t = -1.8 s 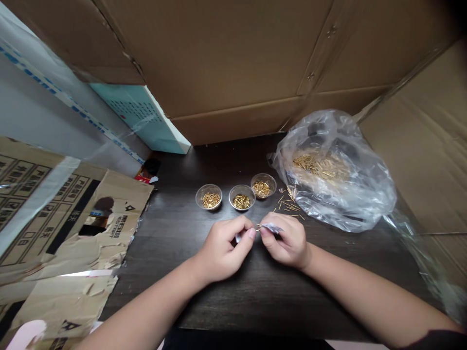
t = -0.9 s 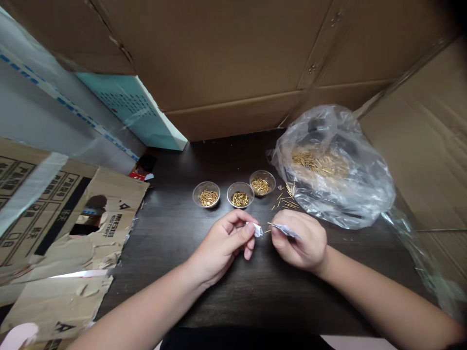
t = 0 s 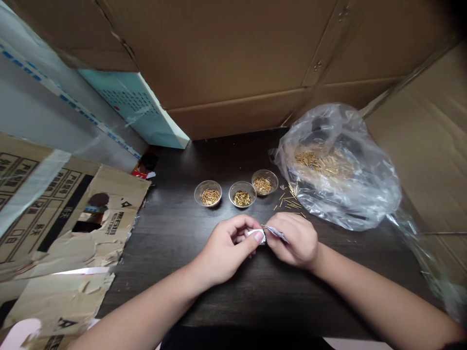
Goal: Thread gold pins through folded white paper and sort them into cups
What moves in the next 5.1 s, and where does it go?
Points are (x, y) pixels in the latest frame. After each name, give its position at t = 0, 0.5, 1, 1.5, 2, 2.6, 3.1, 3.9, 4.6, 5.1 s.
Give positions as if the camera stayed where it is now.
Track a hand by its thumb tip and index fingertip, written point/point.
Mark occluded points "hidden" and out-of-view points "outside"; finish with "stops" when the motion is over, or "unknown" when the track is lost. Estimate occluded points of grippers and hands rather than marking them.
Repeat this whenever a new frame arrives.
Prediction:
folded white paper piece: (257, 235) (251, 231) (250, 229) (247, 230) (243, 230) (244, 229) (244, 232) (254, 228) (254, 227) (252, 231)
crumpled folded white paper: (276, 232) (280, 213) (271, 218) (271, 219) (271, 224) (271, 225) (270, 225) (274, 226) (267, 227) (275, 217)
left hand: (267, 235)/(261, 236) (259, 230)/(254, 234) (253, 232)/(254, 231) (249, 229)/(258, 217) (251, 230)/(257, 225) (252, 230)/(257, 225) (252, 231)/(258, 226) (259, 233)/(259, 221) (260, 228)/(260, 237) (260, 231)/(256, 240)
right hand: (266, 235)/(266, 237) (272, 222)/(278, 236) (263, 224)/(269, 232) (263, 225)/(264, 233) (263, 228)/(263, 233) (264, 231)/(265, 234) (264, 232)/(262, 234) (265, 226)/(266, 230) (262, 228)/(263, 233) (267, 223)/(277, 240)

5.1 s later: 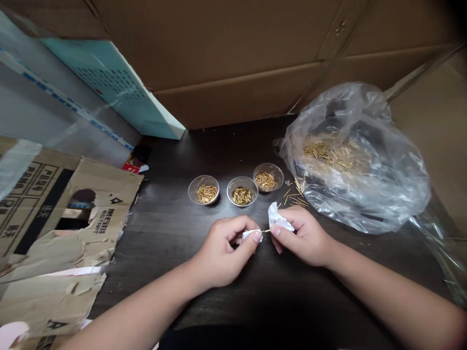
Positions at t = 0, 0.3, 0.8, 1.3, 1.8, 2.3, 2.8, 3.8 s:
crumpled folded white paper: (279, 219) (278, 220) (278, 223) (278, 230) (278, 231) (282, 228) (278, 231) (281, 212)
right hand: (269, 227)/(280, 245) (269, 229)/(284, 245) (271, 233)/(292, 239) (272, 238)/(291, 245) (272, 239)/(294, 245) (273, 237)/(295, 244) (272, 239)/(291, 245) (273, 221)/(268, 226)

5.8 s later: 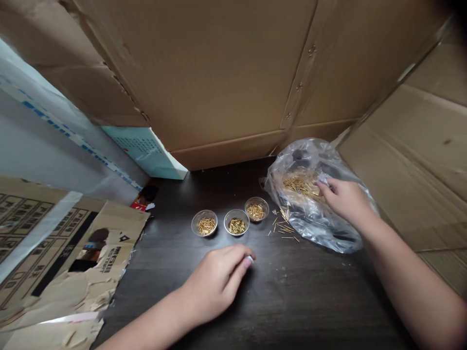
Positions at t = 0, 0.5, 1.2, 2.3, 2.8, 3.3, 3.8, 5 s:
folded white paper piece: (250, 259) hidden hidden hidden hidden hidden (253, 243) hidden
crumpled folded white paper: (323, 181) (281, 235) (270, 253) hidden (268, 242) (273, 236) (293, 236) hidden
left hand: (248, 263)/(253, 262) (265, 249)/(262, 245) (263, 263)/(258, 271) (259, 269)/(255, 275) (258, 211)/(254, 213) (260, 205)/(258, 207) (278, 245)/(271, 249) (251, 193)/(245, 197)
right hand: (318, 184)/(324, 195) (276, 248)/(269, 234) (272, 261)/(274, 257) (270, 264)/(274, 275) (273, 244)/(266, 244) (274, 239)/(271, 238) (290, 242)/(285, 238) (233, 267)/(237, 270)

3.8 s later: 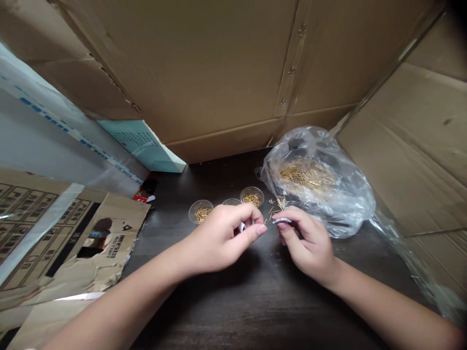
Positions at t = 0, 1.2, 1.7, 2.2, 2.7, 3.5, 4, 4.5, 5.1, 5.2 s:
folded white paper piece: (242, 227) hidden (176, 163) (183, 208) hidden hidden (241, 237) hidden hidden hidden
crumpled folded white paper: (282, 221) hidden (201, 205) (253, 180) (269, 208) (288, 204) (275, 230) (269, 237) (261, 239) (259, 243)
clear cup of gold pins: (252, 197) (251, 194) (195, 169) (201, 213) hidden hidden (201, 213) stops
clear cup of gold pins: (201, 212) (201, 212) (200, 214) (244, 183) (254, 210) stops
left hand: (265, 228)/(260, 233) (246, 183)/(241, 188) (184, 163)/(184, 171) (195, 206)/(191, 216) (247, 203)/(244, 206) (264, 206)/(255, 209) (257, 239)/(255, 237) (255, 242)/(251, 243) (249, 244)/(250, 242) (250, 246)/(249, 247)
right hand: (280, 227)/(274, 223) (225, 250)/(229, 254) (203, 207)/(208, 209) (250, 181)/(253, 186) (269, 207)/(266, 210) (285, 208)/(282, 208) (274, 232)/(266, 231) (275, 237)/(263, 236) (263, 240)/(258, 241) (262, 243)/(259, 245)

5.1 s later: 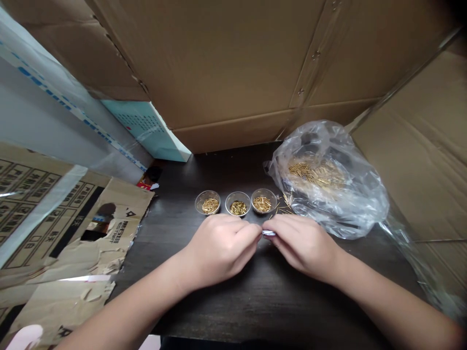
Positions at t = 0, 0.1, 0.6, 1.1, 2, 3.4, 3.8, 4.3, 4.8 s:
crumpled folded white paper: (269, 233) (266, 238) (274, 229) (281, 221) (289, 251) (273, 245) (268, 243) (270, 234) (271, 233)
thin gold pin: (267, 228) (267, 228) (267, 226) (271, 219) hidden (263, 238) stops
left hand: (257, 238)/(256, 237) (257, 240)/(255, 241) (232, 205)/(228, 210) (240, 201)/(237, 205) (275, 229)/(273, 240) (266, 244)/(265, 243) (260, 240)/(259, 247) (254, 241)/(254, 245) (255, 243)/(254, 245)
right hand: (271, 235)/(265, 236) (269, 238)/(265, 239) (269, 231)/(270, 237) (275, 222)/(273, 224) (280, 247)/(277, 242) (265, 245)/(261, 241) (263, 247)/(259, 241) (260, 238)/(273, 250) (261, 236)/(274, 247)

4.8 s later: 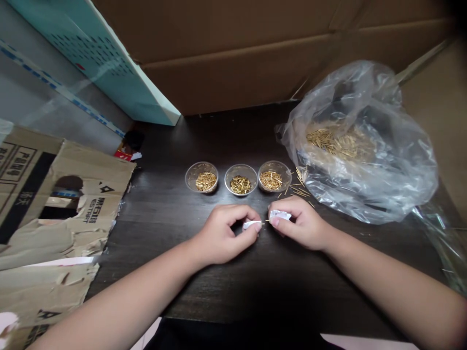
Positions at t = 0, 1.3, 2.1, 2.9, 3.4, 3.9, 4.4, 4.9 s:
crumpled folded white paper: (279, 216) (285, 225) (274, 217) (277, 215) (276, 218) (269, 232) (269, 224) (273, 231)
left hand: (260, 228)/(259, 229) (264, 230)/(266, 225) (263, 228)/(259, 237) (263, 228)/(256, 236) (263, 226)/(252, 235) (262, 229)/(252, 236) (258, 229)/(255, 235) (259, 229)/(258, 233)
right hand: (268, 219)/(283, 232) (270, 224)/(273, 230) (267, 223)/(268, 230) (267, 222)/(280, 235) (265, 223)/(282, 232) (271, 231)/(278, 237) (268, 228)/(278, 237) (269, 231)/(275, 240)

